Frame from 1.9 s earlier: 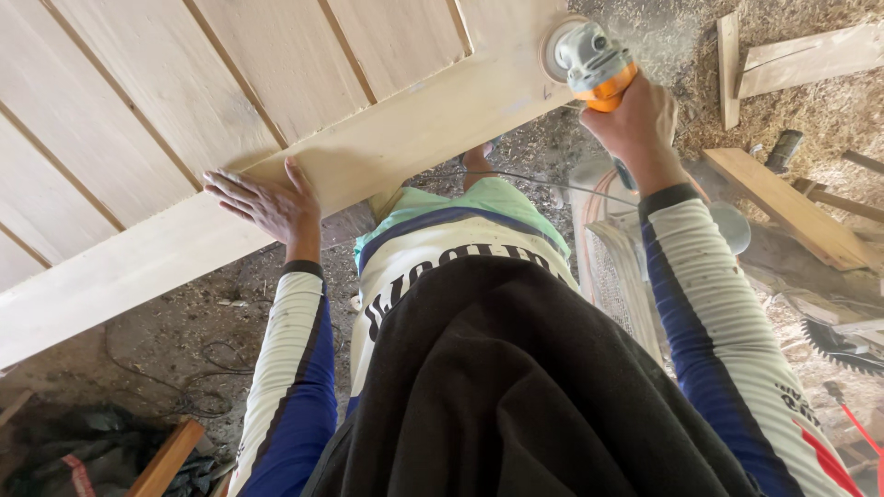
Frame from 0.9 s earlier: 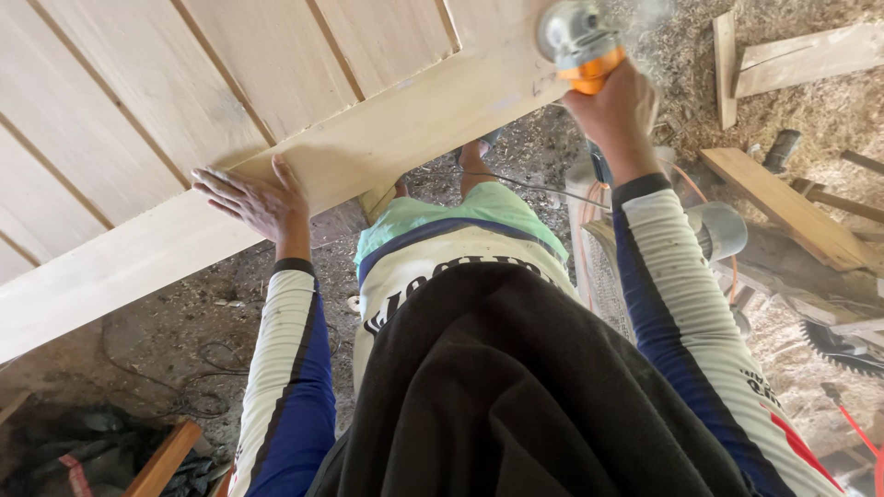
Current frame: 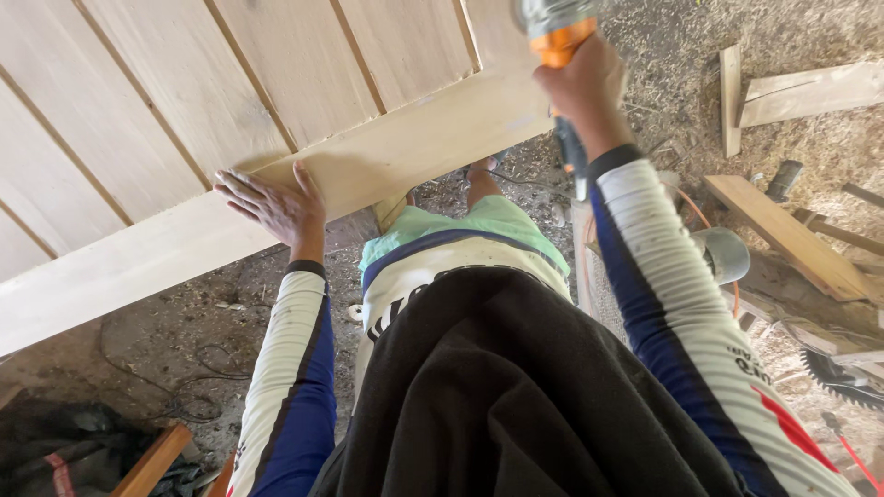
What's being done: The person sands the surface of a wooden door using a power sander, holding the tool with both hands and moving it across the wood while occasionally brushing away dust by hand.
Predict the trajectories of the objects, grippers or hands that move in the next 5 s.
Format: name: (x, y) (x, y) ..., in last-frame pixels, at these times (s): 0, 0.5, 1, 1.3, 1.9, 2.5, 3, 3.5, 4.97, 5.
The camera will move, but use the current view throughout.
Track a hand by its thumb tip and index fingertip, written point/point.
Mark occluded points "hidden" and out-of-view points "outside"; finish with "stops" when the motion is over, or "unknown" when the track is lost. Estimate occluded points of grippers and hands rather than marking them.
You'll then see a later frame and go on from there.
orange and gray power sander: (561, 41) (598, 83) (575, 136) (577, 148) (586, 106) (547, 105) (600, 108) (596, 138) (441, 181) (449, 180)
left hand: (295, 155)/(223, 169) (296, 153)/(224, 169) (294, 146)/(220, 159) (292, 146)/(219, 157) (290, 147)/(221, 156) (288, 147)/(220, 156) (292, 148)/(224, 157) (293, 148)/(225, 157) (292, 159)/(243, 151) (293, 157)/(242, 151)
right hand: (548, 65)/(574, 48) (571, 110)/(597, 88) (556, 157)/(580, 140) (559, 170)/(582, 150) (558, 138)/(586, 123) (535, 133)/(562, 110) (579, 127)/(607, 112) (571, 161)/(597, 149) (451, 200)/(464, 173) (459, 201)/(471, 173)

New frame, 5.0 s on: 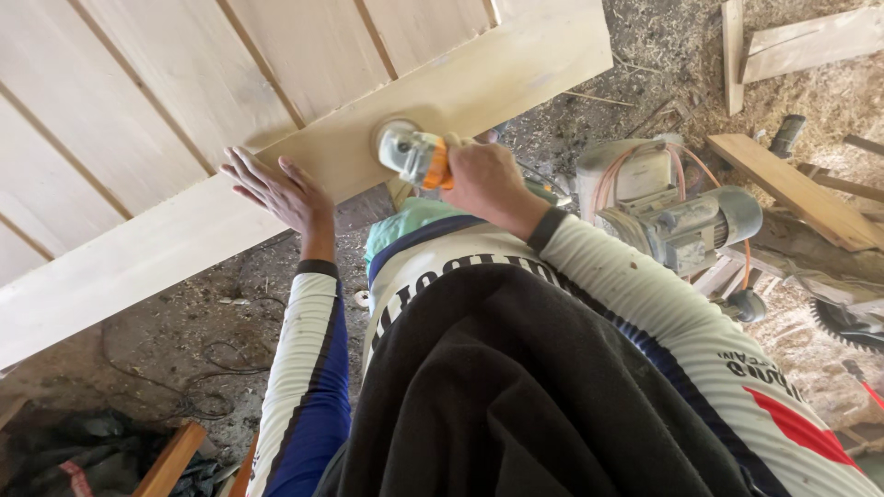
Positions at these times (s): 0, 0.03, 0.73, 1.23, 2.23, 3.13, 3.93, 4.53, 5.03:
orange and gray power sander: (434, 163) (442, 161) (605, 109) (472, 133) (535, 137) (425, 151) (378, 168) (387, 167) (130, 275)
left hand: (281, 152)/(229, 148) (282, 150)/(228, 148) (433, 152)/(391, 109) (324, 188)/(261, 169) (332, 166)/(251, 167) (210, 235)/(124, 220) (167, 231)/(98, 222) (166, 249)/(85, 220) outside
right hand: (445, 183)/(456, 153) (454, 182)/(464, 153) (583, 129)/(605, 121) (465, 160)/(480, 138) (518, 169)/(543, 139) (409, 179)/(431, 159) (372, 196)/(386, 172) (371, 192)/(389, 171) (153, 295)/(158, 279)

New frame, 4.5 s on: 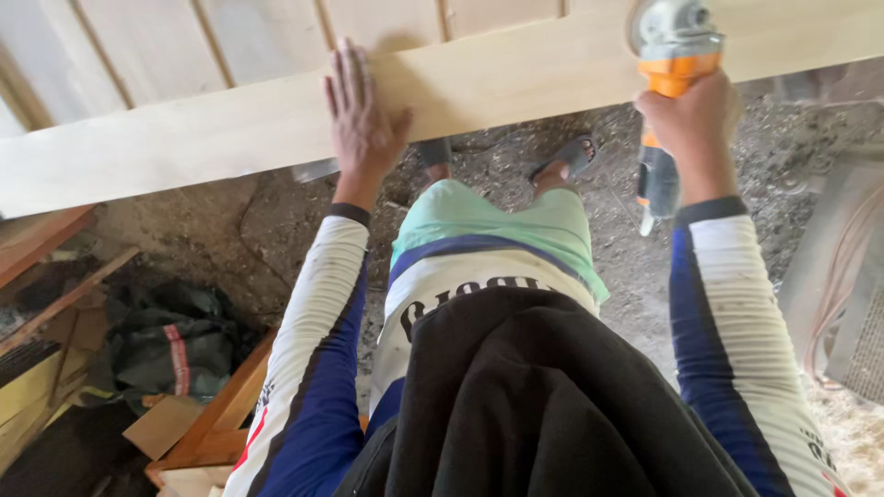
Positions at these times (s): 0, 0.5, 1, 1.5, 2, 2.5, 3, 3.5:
orange and gray power sander: (678, 72) (380, 116) (482, 147) (721, 135) (827, 100) (609, 108) (419, 137) (644, 116)
left hand: (408, 105)/(355, 49) (208, 122)/(157, 101) (228, 96)/(148, 100) (491, 117)/(435, 71) (613, 158)/(600, 92) (441, 131)/(394, 83) (231, 158)/(175, 161) (423, 168)/(387, 129)
right hand: (645, 97)/(672, 79) (390, 145)/(402, 129) (475, 173)/(497, 148) (695, 155)/(724, 139) (792, 109)/(810, 104) (589, 131)/(616, 117) (428, 167)/(440, 148) (615, 126)/(638, 113)

